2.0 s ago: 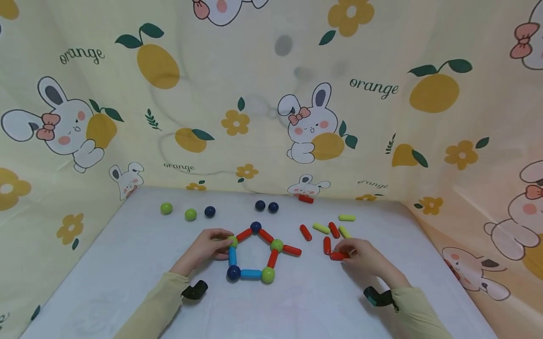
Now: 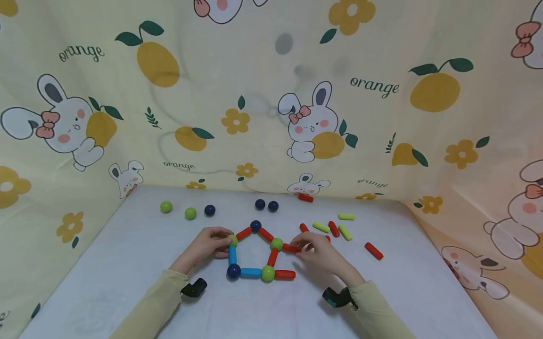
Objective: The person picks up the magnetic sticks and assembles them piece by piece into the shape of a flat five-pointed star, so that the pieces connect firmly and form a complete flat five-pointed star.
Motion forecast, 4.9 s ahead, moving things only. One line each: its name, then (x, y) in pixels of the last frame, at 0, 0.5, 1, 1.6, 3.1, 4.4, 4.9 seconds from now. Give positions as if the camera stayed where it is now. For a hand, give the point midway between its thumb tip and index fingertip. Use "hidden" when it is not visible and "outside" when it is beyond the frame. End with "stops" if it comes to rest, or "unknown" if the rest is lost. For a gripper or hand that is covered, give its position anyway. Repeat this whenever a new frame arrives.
red magnetic stick: (285, 274) (285, 274) (285, 274) hidden (282, 233) stops
left hand: (238, 237) (238, 237) (239, 236) (250, 232) (237, 251) (238, 258) (238, 258)
right hand: (298, 250) (299, 252) (304, 253) (275, 288) (293, 242) (275, 208) (273, 213)

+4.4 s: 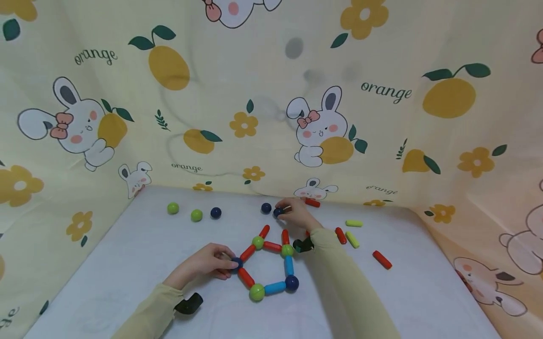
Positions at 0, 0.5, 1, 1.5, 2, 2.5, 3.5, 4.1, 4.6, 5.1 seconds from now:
navy magnetic ball: (278, 213) (275, 219) (273, 222) (270, 221) (270, 220) (273, 219) stops

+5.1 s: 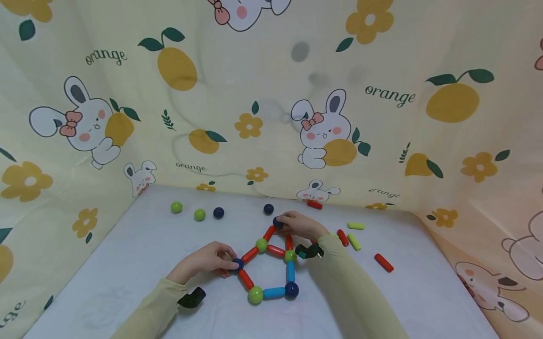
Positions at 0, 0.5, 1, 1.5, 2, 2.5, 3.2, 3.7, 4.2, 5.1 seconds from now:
right hand: (282, 220) (279, 220) (278, 219) (283, 223) (284, 224) (285, 224) (292, 229) (294, 247) (292, 247) (295, 252)

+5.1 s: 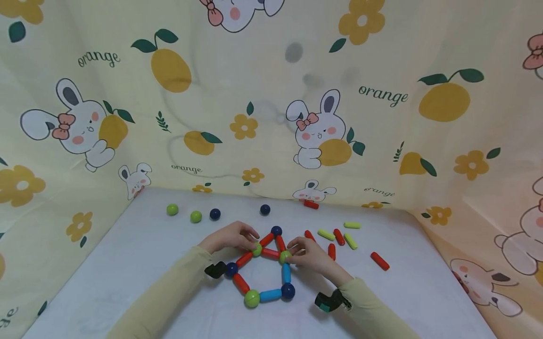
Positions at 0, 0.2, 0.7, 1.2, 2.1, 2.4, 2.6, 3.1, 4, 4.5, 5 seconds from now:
red magnetic stick: (281, 244) (281, 244) (278, 242) (274, 237) (270, 233) stops
navy magnetic ball: (277, 231) (277, 231) (273, 229) (268, 225) (263, 222) stops
red magnetic stick: (310, 235) (310, 235) (310, 235) (310, 235) (310, 238) (309, 236) (301, 237) (293, 242) stops
left hand: (264, 243) (261, 245) (260, 243) (256, 241) stops
right hand: (291, 252) (290, 252) (288, 251) (286, 245) (314, 232) (312, 237) (304, 239) (295, 243) (328, 237) (333, 248) (332, 249)

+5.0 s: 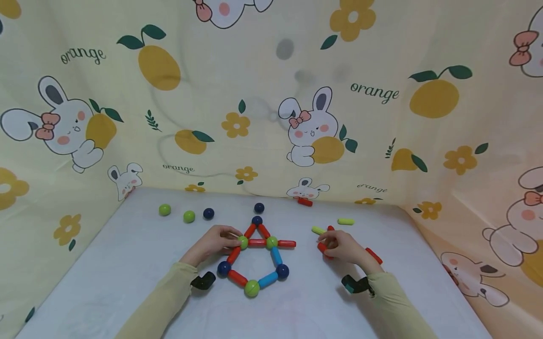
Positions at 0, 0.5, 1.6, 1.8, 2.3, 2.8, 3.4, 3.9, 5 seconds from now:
magnetic stick and ball frame: (255, 263) (255, 263) (255, 263) (255, 263) (255, 267) (261, 274) stops
red magnetic stick: (264, 232) (264, 232) (264, 232) (264, 232) (259, 234) (248, 242) (245, 240) (240, 243) (235, 248)
navy magnetic ball: (257, 220) (257, 220) (257, 220) (257, 220) (250, 224) (233, 237) (229, 238) (225, 243) (220, 250)
red magnetic stick: (287, 244) (287, 244) (287, 244) (287, 244) (283, 243) (273, 238) (268, 233) (263, 232) (258, 234)
red magnetic stick: (324, 250) (322, 246) (293, 258) (293, 259) (292, 258) (288, 247) (283, 243) (279, 240) (274, 238)
right hand: (326, 246) (323, 243) (300, 253) (301, 252) (294, 271) (293, 260) (291, 255) (289, 250) (267, 203)

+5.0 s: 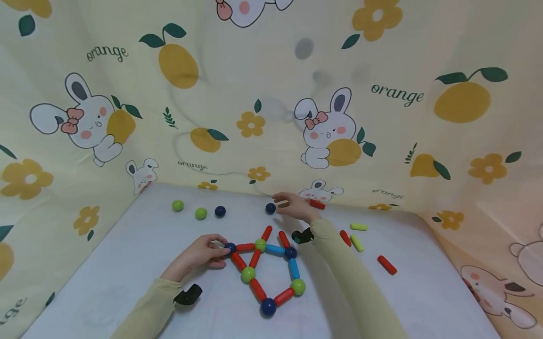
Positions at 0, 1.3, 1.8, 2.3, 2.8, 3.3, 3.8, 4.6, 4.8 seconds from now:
navy magnetic ball: (271, 208) (273, 222) (278, 224) (280, 225) stops
right hand: (279, 204) (276, 220) (281, 222) (284, 226) (284, 227) (285, 227) (286, 228) (294, 231) (300, 242)

